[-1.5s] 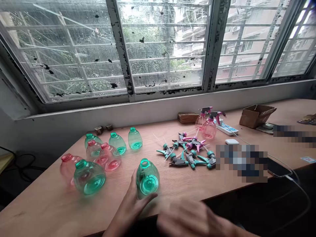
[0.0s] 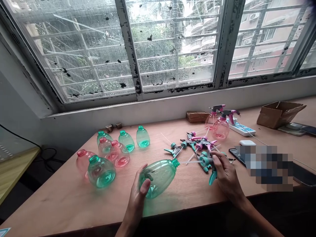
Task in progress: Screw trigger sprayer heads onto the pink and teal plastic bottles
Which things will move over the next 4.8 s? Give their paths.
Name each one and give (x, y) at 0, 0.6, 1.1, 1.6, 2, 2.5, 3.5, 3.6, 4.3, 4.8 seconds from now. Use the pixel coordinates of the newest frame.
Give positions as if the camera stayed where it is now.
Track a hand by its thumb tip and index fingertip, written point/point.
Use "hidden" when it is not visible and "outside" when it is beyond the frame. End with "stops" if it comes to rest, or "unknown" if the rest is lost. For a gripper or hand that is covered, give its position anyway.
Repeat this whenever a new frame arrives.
teal plastic bottle: (158, 178) (169, 184) (173, 181) (172, 180) (172, 185) stops
teal and grey trigger sprayer head: (213, 165) (199, 178) (204, 178) (203, 180) (203, 183) stops
left hand: (146, 177)/(148, 166) (161, 190)/(157, 170) (168, 198)/(156, 166) (168, 201)/(153, 164) (169, 205)/(155, 165) (168, 201)/(156, 165) (169, 206)/(153, 165) (170, 208)/(153, 166) (169, 204)/(155, 166) (168, 204)/(155, 167)
right hand: (211, 159)/(207, 154) (193, 174)/(193, 173) (193, 179)/(192, 174) (192, 183)/(190, 177) (191, 185)/(191, 181) stops

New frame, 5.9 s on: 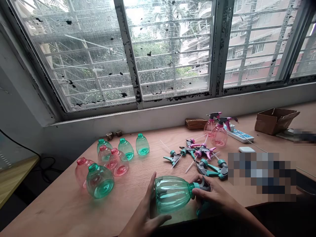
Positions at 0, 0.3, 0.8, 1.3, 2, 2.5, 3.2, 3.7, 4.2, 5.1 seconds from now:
left hand: (168, 219)/(154, 174) (167, 215)/(155, 176) (167, 215)/(155, 175) (167, 214)/(155, 175) (167, 218)/(154, 175) (167, 217)/(153, 174) (168, 215)/(155, 175) (167, 215)/(155, 176) (169, 218)/(154, 174) (168, 208)/(157, 175)

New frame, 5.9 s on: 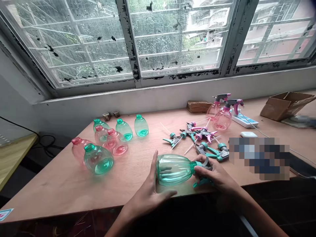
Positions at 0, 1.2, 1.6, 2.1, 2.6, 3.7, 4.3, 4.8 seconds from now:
left hand: (175, 188)/(155, 150) (170, 184)/(155, 154) (170, 185)/(154, 154) (171, 187)/(154, 153) (171, 188)/(154, 153) (170, 186)/(153, 154) (169, 184)/(155, 155) (170, 188)/(155, 154)

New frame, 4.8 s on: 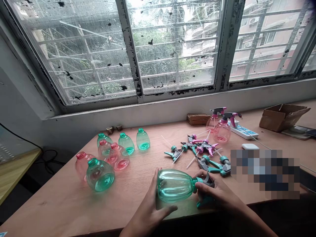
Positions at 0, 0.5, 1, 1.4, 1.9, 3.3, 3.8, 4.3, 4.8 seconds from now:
left hand: (174, 206)/(157, 168) (173, 202)/(157, 167) (173, 203)/(157, 167) (171, 201)/(158, 168) (172, 202)/(157, 167) (172, 201)/(159, 167) (172, 200)/(158, 167) (173, 204)/(157, 167) (170, 195)/(161, 167)

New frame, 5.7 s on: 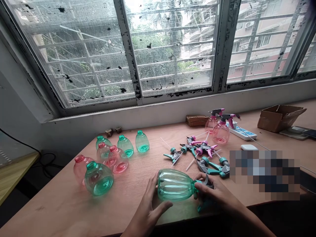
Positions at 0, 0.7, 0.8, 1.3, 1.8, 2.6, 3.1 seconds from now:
teal plastic bottle: (176, 185) (177, 184) (177, 184) (178, 187) (165, 214) (180, 152) (193, 126)
teal and grey trigger sprayer head: (206, 186) (206, 186) (206, 186) (208, 186) (210, 222) (202, 136) (195, 112)
left hand: (170, 201)/(160, 171) (171, 202)/(160, 169) (171, 202)/(160, 169) (172, 206)/(161, 171) (155, 220)/(153, 186) (160, 190)/(151, 170) (165, 199)/(159, 174)
right hand: (194, 184)/(195, 185) (195, 184)/(196, 186) (195, 184)/(196, 186) (196, 183)/(197, 186) (197, 233)/(193, 217) (199, 137)/(197, 134) (190, 111)/(192, 109)

